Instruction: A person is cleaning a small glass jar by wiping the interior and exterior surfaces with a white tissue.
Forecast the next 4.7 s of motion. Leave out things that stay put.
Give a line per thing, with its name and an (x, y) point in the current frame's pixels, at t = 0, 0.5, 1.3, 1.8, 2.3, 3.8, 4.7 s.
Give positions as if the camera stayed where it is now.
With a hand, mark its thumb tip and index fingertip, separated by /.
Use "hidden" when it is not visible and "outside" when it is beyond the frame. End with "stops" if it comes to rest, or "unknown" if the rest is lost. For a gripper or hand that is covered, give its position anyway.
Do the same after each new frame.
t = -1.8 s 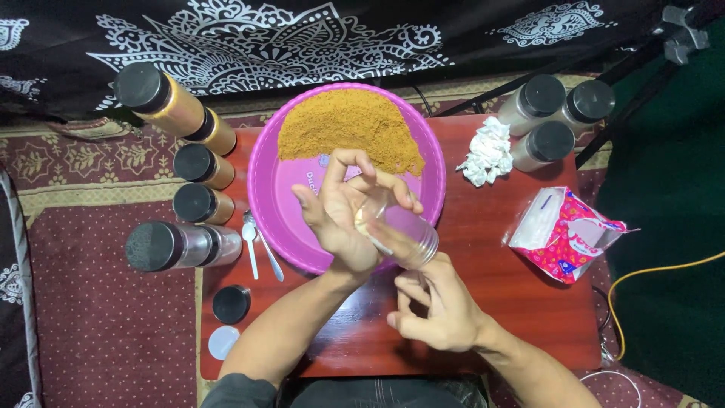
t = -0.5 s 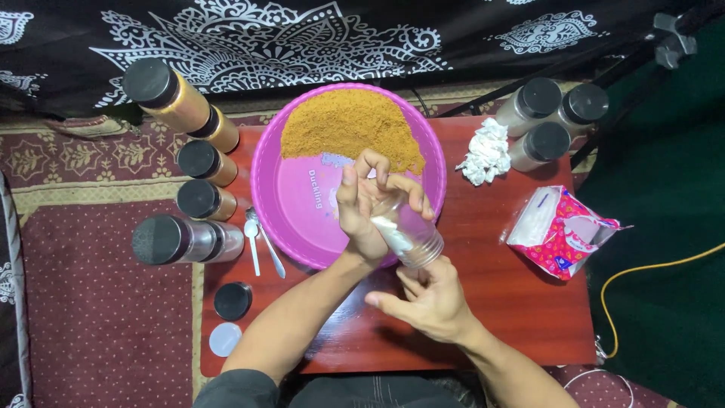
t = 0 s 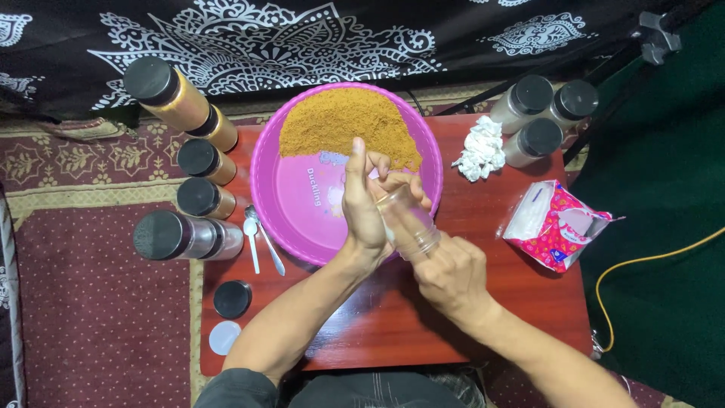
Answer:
small clear jar: (407, 223) (410, 217) (435, 210) (422, 213) (414, 217) (430, 227) (416, 177)
white wiping tissue: (389, 230) (403, 226) (423, 220) hidden hidden (421, 244) hidden
left hand: (349, 146)/(380, 169) (336, 154)/(376, 170) (403, 172)/(410, 156) (395, 157)/(420, 178) (357, 156)/(407, 180) (371, 177)/(427, 155) (405, 124)/(415, 141)
right hand: (415, 237)/(382, 212) (397, 263)/(385, 211) (429, 239)/(417, 222) (418, 254)/(408, 215) (399, 276)/(388, 220) (412, 295)/(414, 257) (415, 221)/(404, 184)

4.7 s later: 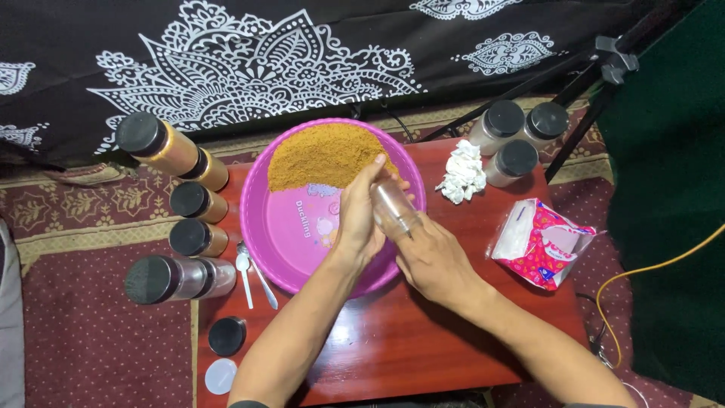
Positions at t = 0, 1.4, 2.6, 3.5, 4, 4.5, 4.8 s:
white wiping tissue: hidden hidden (405, 227) (388, 212) (414, 217) (406, 232) (380, 216)
left hand: (378, 160)/(390, 173) (381, 158)/(389, 162) (392, 193)/(363, 175) (380, 171)/(379, 171) (397, 189)/(388, 183) (389, 177)/(388, 177) (384, 174)/(381, 178)
right hand: (398, 250)/(383, 215) (395, 228)/(383, 205) (406, 241)/(396, 211) (388, 233)/(386, 216) (421, 222)/(407, 201) (389, 247)/(389, 218) (406, 228)/(391, 219)

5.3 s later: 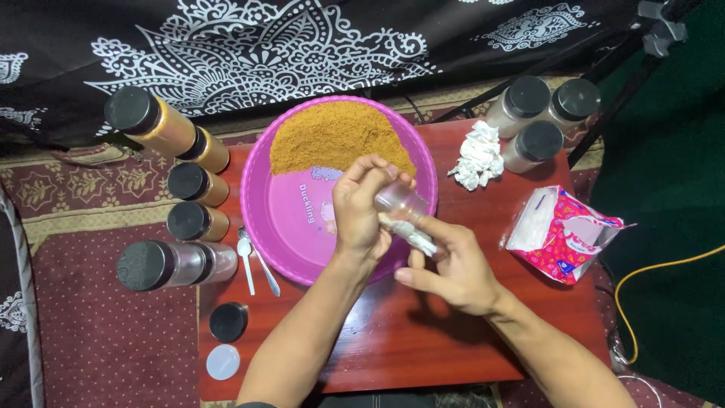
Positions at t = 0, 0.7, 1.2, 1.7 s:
small clear jar: (400, 206) (398, 212) (400, 215) (379, 213)
white wiping tissue: (410, 235) (390, 229) (409, 225) (430, 221)
left hand: (393, 172)/(384, 165) (387, 194)/(379, 178) (394, 188)/(385, 177) (369, 201)/(356, 187)
right hand: (399, 277)/(393, 214) (379, 294)/(383, 222) (399, 243)/(389, 224) (444, 226)/(424, 223)

